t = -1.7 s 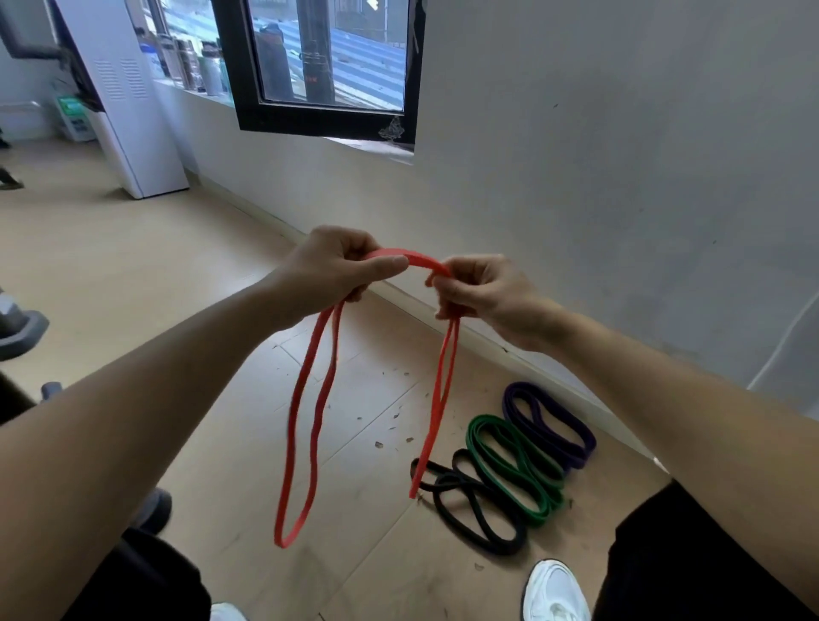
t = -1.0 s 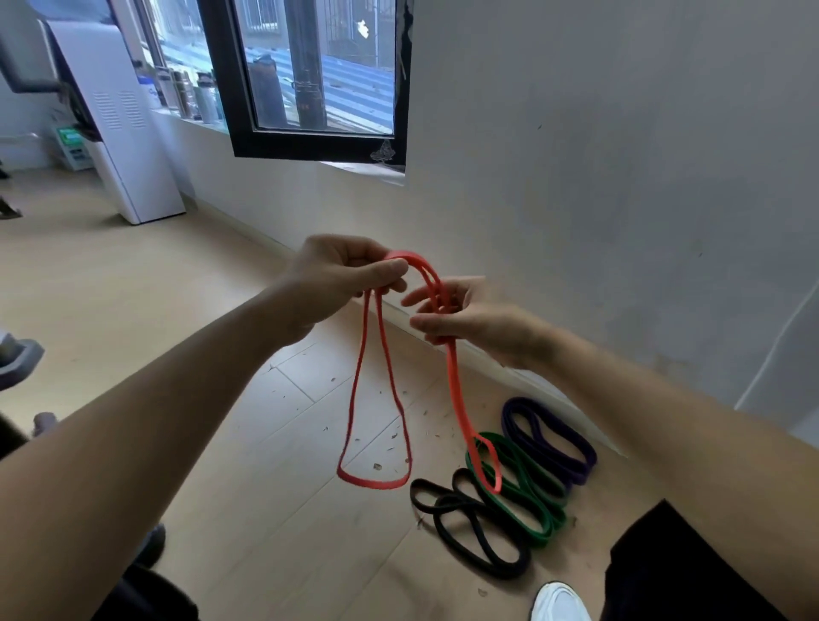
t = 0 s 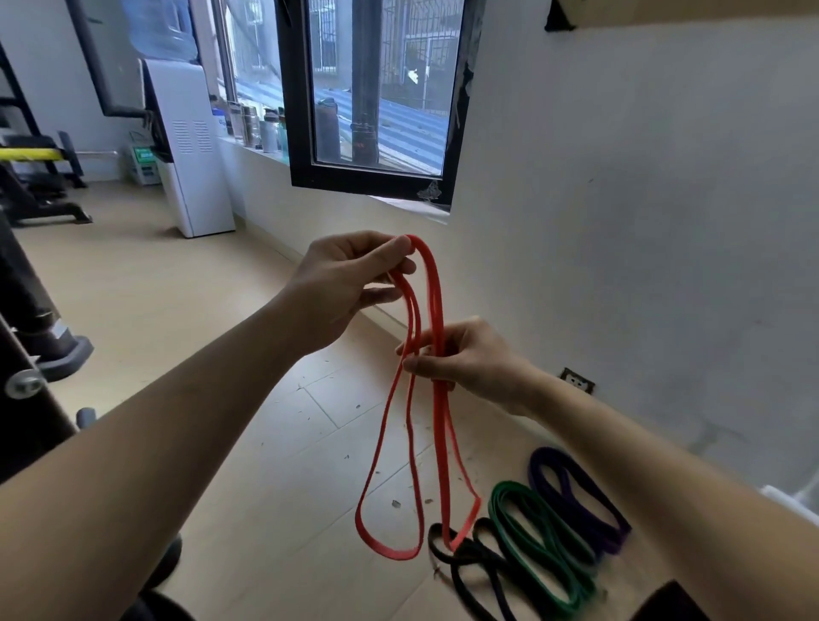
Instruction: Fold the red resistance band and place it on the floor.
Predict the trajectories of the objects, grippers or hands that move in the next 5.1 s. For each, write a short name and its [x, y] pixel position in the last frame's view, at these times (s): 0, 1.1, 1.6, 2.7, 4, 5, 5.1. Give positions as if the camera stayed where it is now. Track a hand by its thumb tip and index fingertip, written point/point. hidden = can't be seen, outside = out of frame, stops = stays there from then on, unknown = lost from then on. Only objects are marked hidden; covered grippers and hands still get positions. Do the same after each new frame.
red resistance band: [433, 378] [440, 370] [463, 368] [433, 372] [434, 355] [440, 347] [438, 344]
left hand: [400, 246]/[414, 252] [319, 286]/[332, 286] [349, 417]/[357, 410] [412, 379]/[415, 374] [428, 347]/[426, 350] [430, 361]/[424, 356] [430, 358]/[426, 353]
right hand: [407, 357]/[402, 354] [449, 394]/[446, 393] [472, 382]/[470, 383] [456, 398]/[446, 398] [463, 394]/[454, 384] [460, 367]/[454, 363] [453, 373]/[445, 364]

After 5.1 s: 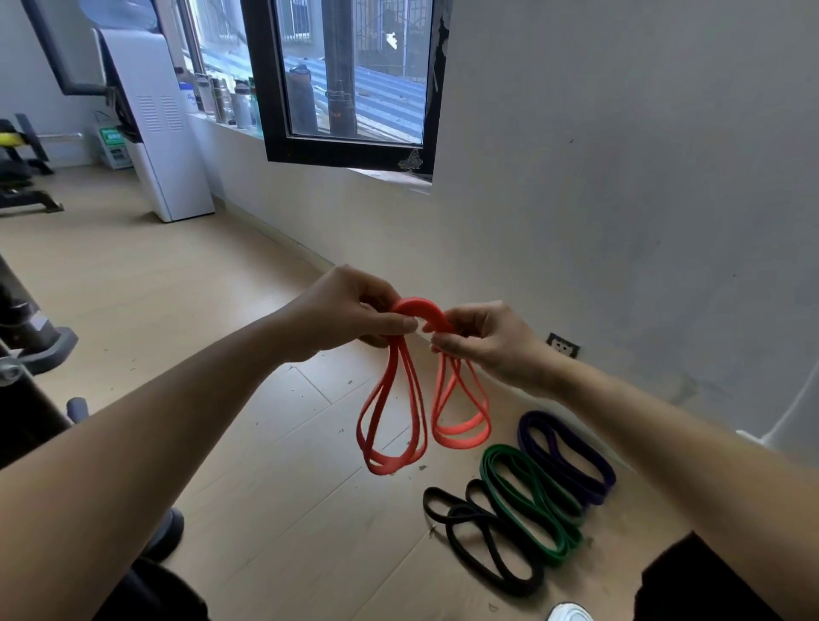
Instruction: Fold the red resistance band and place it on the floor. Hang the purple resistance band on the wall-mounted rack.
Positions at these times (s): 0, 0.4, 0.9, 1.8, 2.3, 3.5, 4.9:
red resistance band: [420, 311] [417, 370] [438, 349] [453, 578] [437, 586] [438, 537] hidden
purple resistance band: [567, 457] [567, 457] [567, 457] [567, 457] [567, 457] [557, 450] [578, 337]
left hand: [410, 323]/[407, 319] [410, 289]/[408, 287] [377, 296]/[378, 304] [407, 547]/[404, 543] [414, 538]/[408, 530] [540, 429]/[521, 423] [606, 297]/[602, 291]
right hand: [434, 338]/[426, 329] [401, 339]/[408, 307] [429, 373]/[429, 313] [460, 601]/[463, 574] outside/[460, 590] [552, 444]/[579, 432] [605, 322]/[594, 304]

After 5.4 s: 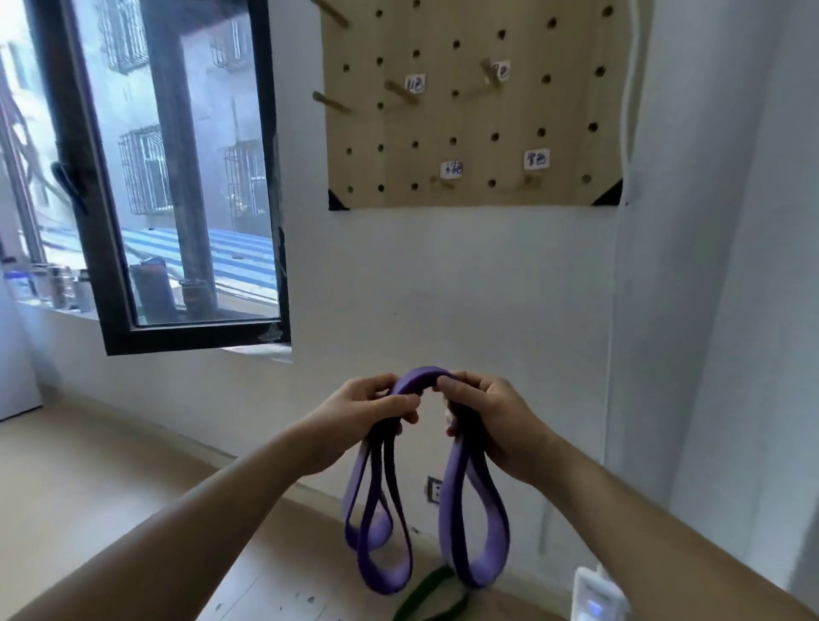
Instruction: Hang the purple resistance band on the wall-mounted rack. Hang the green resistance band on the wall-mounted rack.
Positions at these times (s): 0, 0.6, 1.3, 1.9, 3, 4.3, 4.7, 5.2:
purple resistance band: [425, 461] [467, 291] [527, 217] [531, 245] [526, 254] stops
green resistance band: hidden hidden hidden hidden hidden outside [441, 616] [435, 537]
left hand: [417, 399]/[421, 399] [445, 238]/[446, 222] [505, 161]/[497, 151] [528, 180]/[519, 185] [485, 231]/[488, 243] outside [430, 601]/[422, 576] [425, 518]/[425, 494]
right hand: [439, 384]/[429, 392] [488, 189]/[480, 211] [552, 140]/[551, 136] [552, 191]/[550, 178] [534, 252]/[529, 236] outside/[435, 604] [444, 607]/[429, 572] [439, 524]/[438, 503]

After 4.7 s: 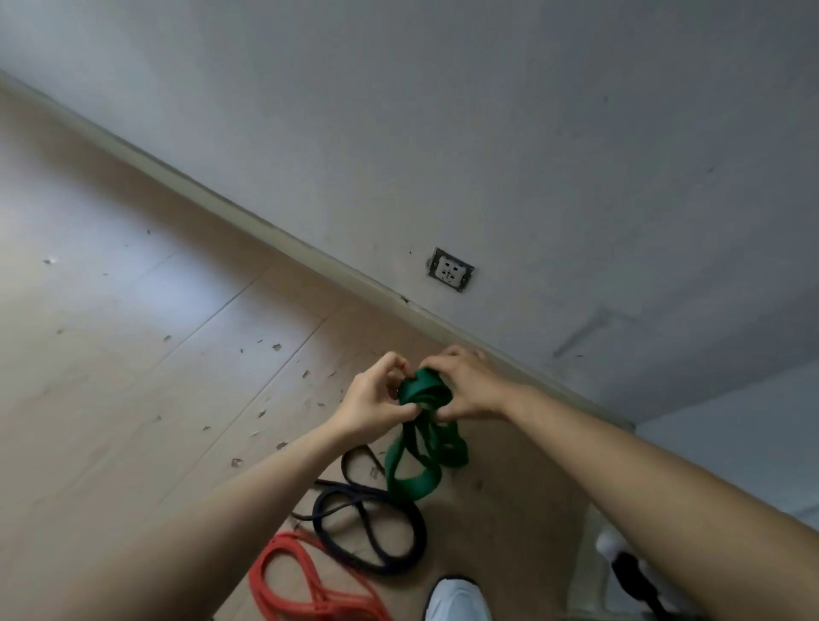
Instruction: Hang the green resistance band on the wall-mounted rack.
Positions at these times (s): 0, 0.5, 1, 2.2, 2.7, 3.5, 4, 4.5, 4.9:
green resistance band: [425, 429] [429, 372] [433, 270] outside outside outside outside outside outside
left hand: [413, 408]/[407, 381] [441, 377]/[446, 324] [538, 201]/[529, 112] unknown
right hand: [430, 414]/[416, 369] [466, 387]/[470, 347] [678, 97]/[637, 70] unknown

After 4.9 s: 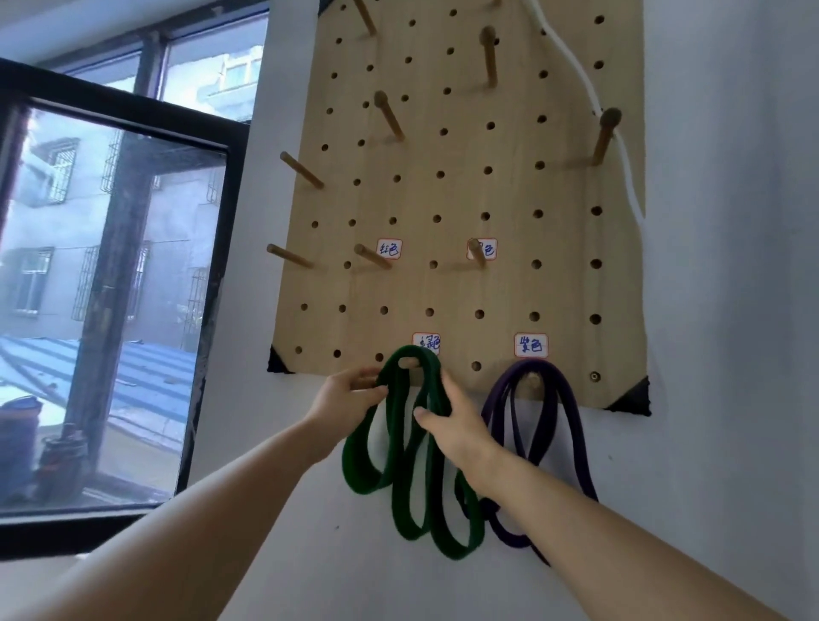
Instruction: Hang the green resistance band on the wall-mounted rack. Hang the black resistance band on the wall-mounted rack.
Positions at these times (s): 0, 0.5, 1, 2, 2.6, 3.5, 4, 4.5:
left hand: [383, 389]/[388, 375] outside/[331, 617] outside unknown
right hand: [417, 407]/[426, 359] outside outside unknown

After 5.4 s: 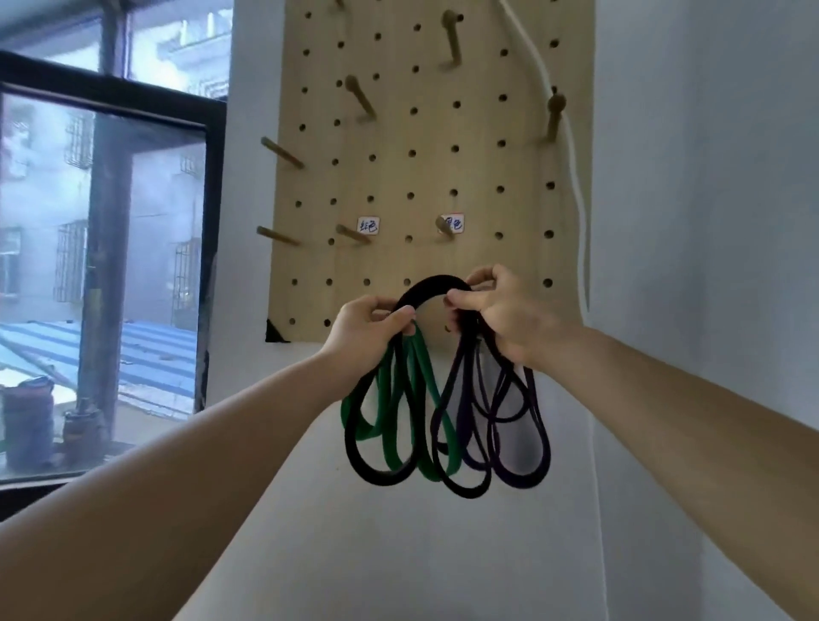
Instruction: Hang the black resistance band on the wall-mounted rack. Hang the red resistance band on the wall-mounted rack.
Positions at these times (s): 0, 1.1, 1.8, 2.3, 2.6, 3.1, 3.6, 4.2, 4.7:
black resistance band: [438, 371] [449, 282] [446, 289] [454, 280] [454, 280] hidden hidden hidden hidden
left hand: [411, 307]/[409, 307] [427, 232]/[420, 229] [428, 271]/[421, 257] [419, 248]/[431, 250] [373, 367]/[392, 365] outside outside outside outside
right hand: [449, 298]/[466, 286] [462, 238]/[470, 234] [470, 276]/[475, 263] [465, 275]/[470, 275] [451, 386]/[449, 380] outside outside outside outside

